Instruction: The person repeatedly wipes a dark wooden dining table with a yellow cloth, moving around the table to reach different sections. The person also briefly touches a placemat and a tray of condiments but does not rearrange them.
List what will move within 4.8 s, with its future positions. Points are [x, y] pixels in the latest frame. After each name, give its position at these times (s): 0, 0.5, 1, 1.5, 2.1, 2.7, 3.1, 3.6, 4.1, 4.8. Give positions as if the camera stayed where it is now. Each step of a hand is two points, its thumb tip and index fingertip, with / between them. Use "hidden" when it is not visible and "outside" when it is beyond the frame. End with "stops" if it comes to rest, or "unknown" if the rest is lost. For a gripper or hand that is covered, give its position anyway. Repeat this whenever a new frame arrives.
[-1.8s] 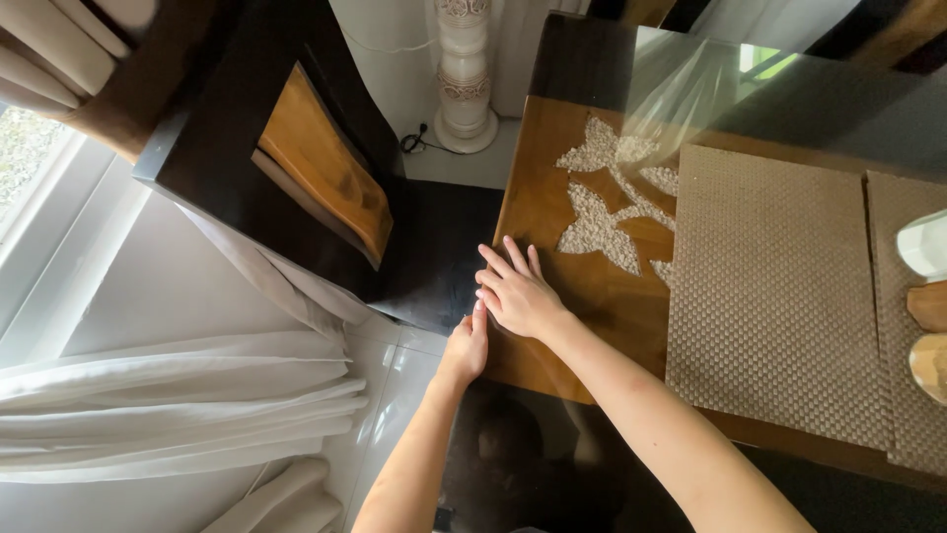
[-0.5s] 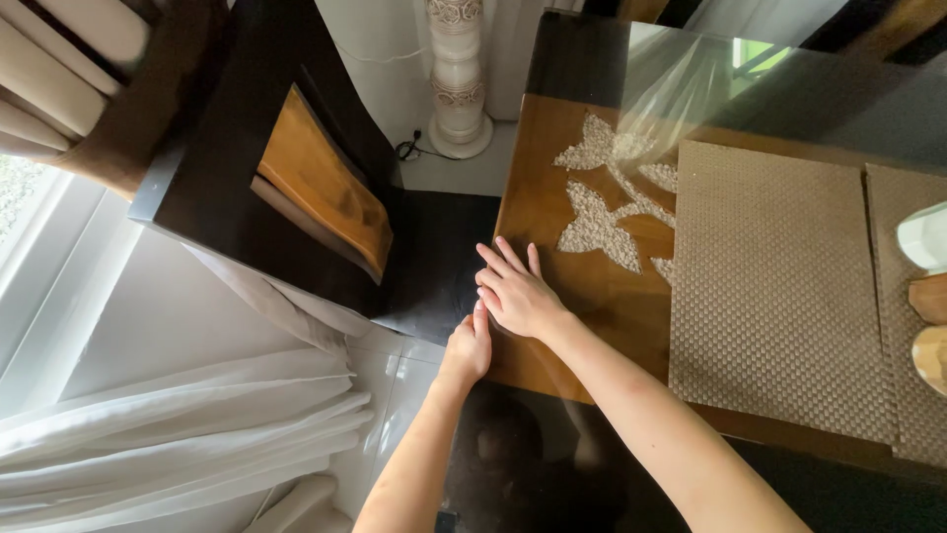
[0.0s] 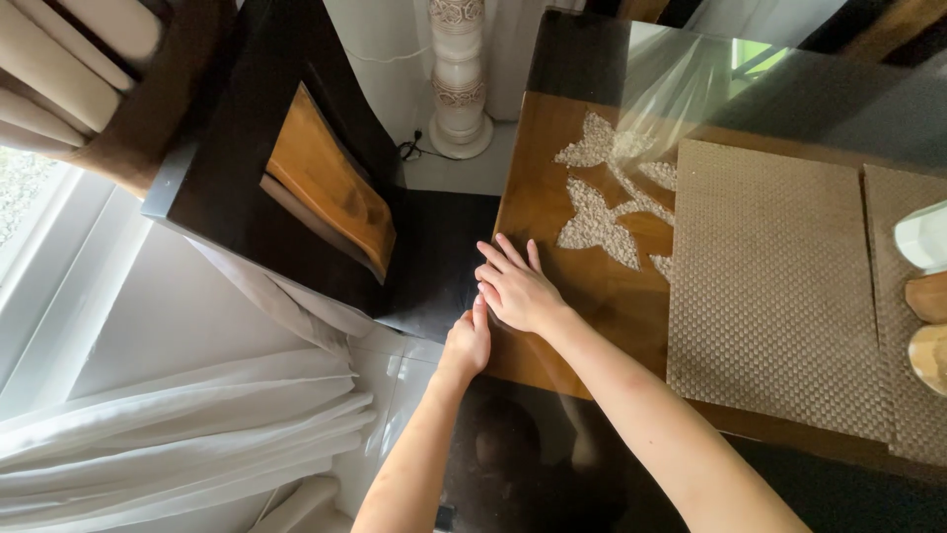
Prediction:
glass-topped dark wooden dining table: [814, 289] [819, 295] [837, 313] [861, 255] stops
left hand: [479, 297]/[481, 314] [480, 295]/[478, 308] [481, 298]/[479, 311] [483, 318]/[477, 336] [494, 322]/[465, 337] [676, 393]/[642, 363] outside outside outside outside
right hand: [484, 288]/[484, 280] [486, 285]/[484, 278] [489, 291]/[486, 279] [529, 299]/[526, 265] [579, 344]/[572, 306] [804, 438]/[795, 400] outside outside outside outside

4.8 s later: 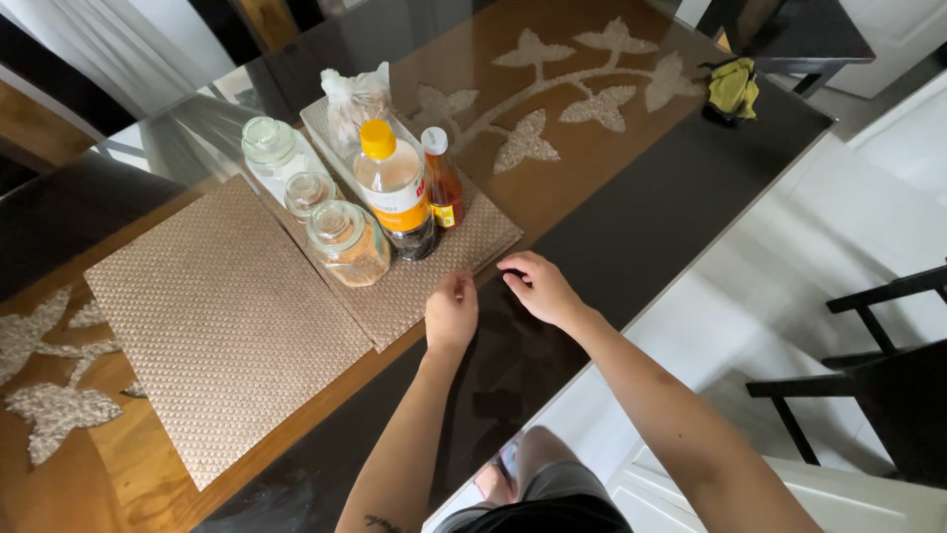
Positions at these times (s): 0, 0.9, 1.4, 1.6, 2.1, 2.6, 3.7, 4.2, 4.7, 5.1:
yellow cloth with black trim: [729, 90] [729, 90] [729, 90] [729, 90] [729, 90] [729, 90] outside outside stops
left hand: [467, 280]/[469, 276] [452, 289]/[451, 288] [530, 213]/[528, 209] [543, 183]/[542, 180] [581, 125]/[579, 124] [609, 89]/[608, 88] [636, 33]/[629, 21] [632, 2]/outside outside outside
right hand: [506, 277]/[500, 266] [504, 252]/[497, 245] [559, 197]/[550, 192] [573, 174]/[565, 170] [606, 126]/[597, 120] [643, 77]/[636, 66] [651, 28]/[647, 11] outside outside outside

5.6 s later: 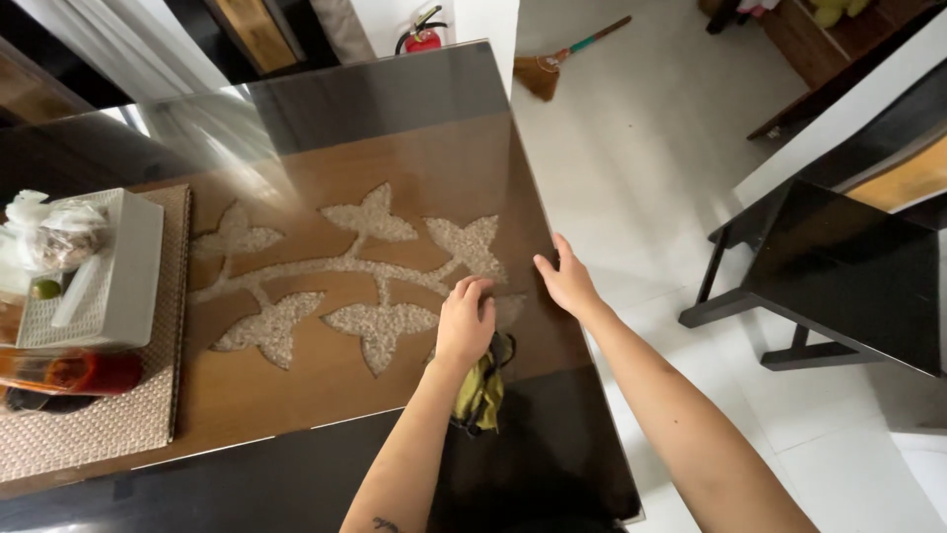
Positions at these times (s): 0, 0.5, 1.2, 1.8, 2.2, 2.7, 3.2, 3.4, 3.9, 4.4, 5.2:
glass-topped dark wooden dining table: [222, 311] [222, 311] [217, 296] [217, 299] [210, 309] [135, 302] stops
left hand: [489, 301]/[489, 284] [489, 301]/[481, 277] [501, 306]/[484, 268] [502, 311]/[483, 273] [497, 313]/[476, 273] [470, 317]/[452, 287] [420, 379]/[400, 349] [394, 413]/[377, 379] [302, 514]/[285, 474] outside/[182, 530] outside
right hand: [538, 258]/[558, 232] [540, 256]/[556, 257] [537, 257]/[548, 255] [540, 256]/[550, 254] [531, 257]/[542, 254] [531, 262]/[559, 250] [487, 315]/[499, 287] [455, 345]/[462, 318] [370, 445]/[373, 420] [272, 486]/[264, 465] outside

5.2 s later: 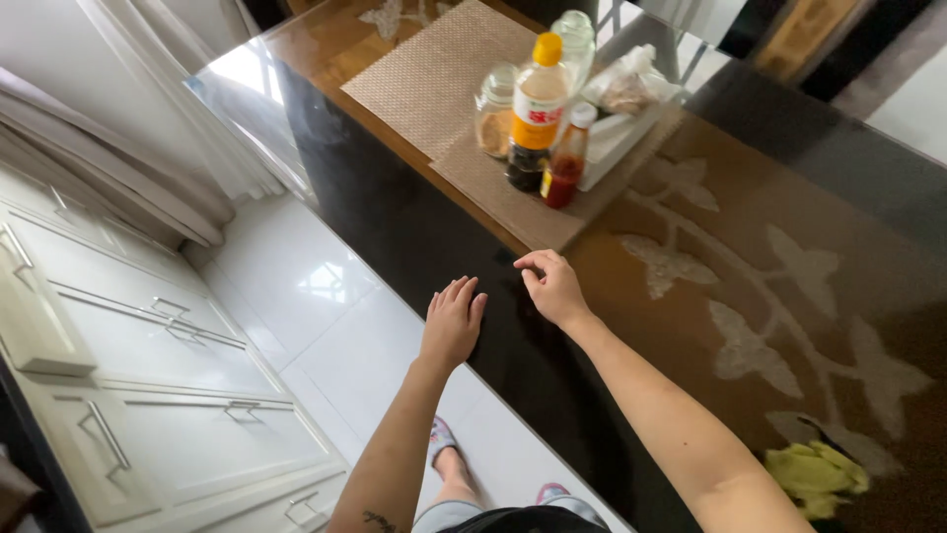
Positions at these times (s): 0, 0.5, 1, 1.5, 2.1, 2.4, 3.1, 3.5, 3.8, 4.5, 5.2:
glass-topped dark wooden dining table: [570, 155] [570, 155] [570, 155] [570, 155] [570, 155] [570, 155] [570, 155] [570, 155] [570, 155] outside [439, 9]
left hand: [482, 298]/[472, 280] [346, 221]/[354, 220] [272, 158]/[275, 152] [246, 69]/[250, 56] [259, 17]/[267, 10] outside outside outside outside outside [351, 13]/[352, 27]
right hand: [526, 271]/[519, 266] [402, 215]/[397, 214] [336, 144]/[332, 145] [326, 74]/[323, 74] [326, 24]/[327, 11] [335, 10]/outside outside outside outside outside outside

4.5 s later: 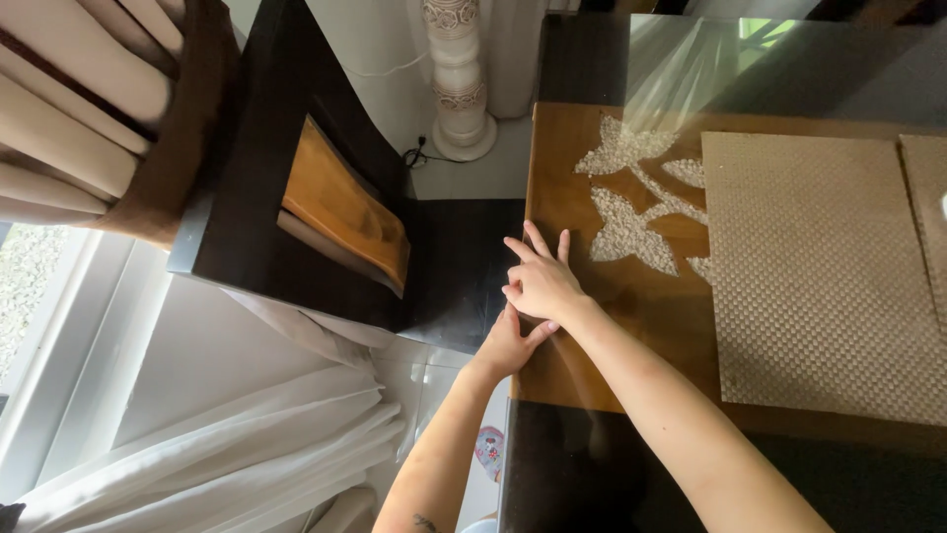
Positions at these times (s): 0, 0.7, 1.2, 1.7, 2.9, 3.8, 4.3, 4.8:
glass-topped dark wooden dining table: [821, 274] [839, 277] [851, 279] [850, 277] outside stops
left hand: [556, 325]/[527, 287] [558, 322]/[522, 316] [559, 321]/[518, 316] [563, 321]/[521, 316] [562, 355]/[524, 323] [837, 439]/[828, 410] outside outside
right hand: [507, 294]/[519, 295] [518, 290]/[521, 293] [519, 287]/[523, 291] [520, 288]/[524, 290] [559, 331]/[546, 313] [856, 429]/[845, 409] outside outside

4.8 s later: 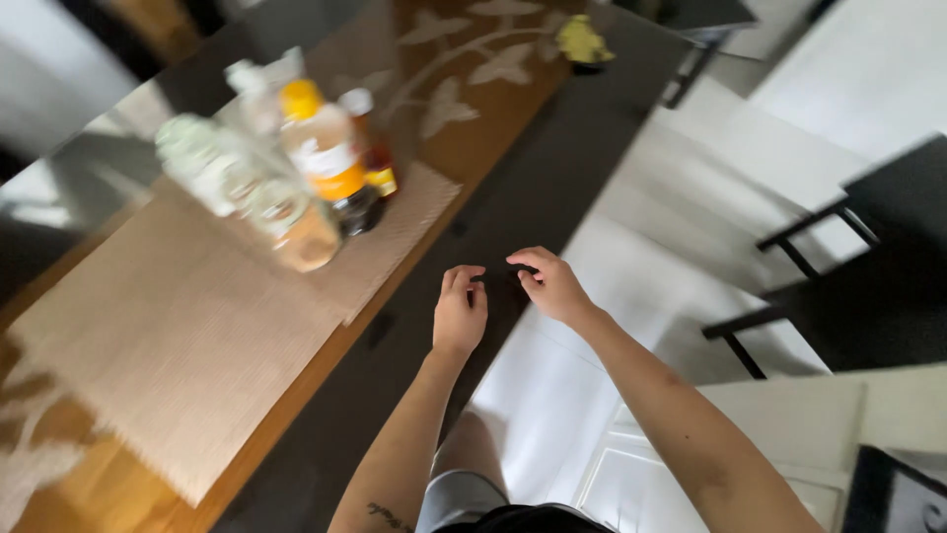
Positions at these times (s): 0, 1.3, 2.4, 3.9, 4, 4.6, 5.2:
left hand: [480, 286]/[482, 272] [689, 129]/[695, 101] [738, 56]/[745, 53] outside outside outside outside
right hand: [521, 273]/[509, 260] [689, 115]/[681, 88] [734, 57]/[727, 45] outside outside outside outside

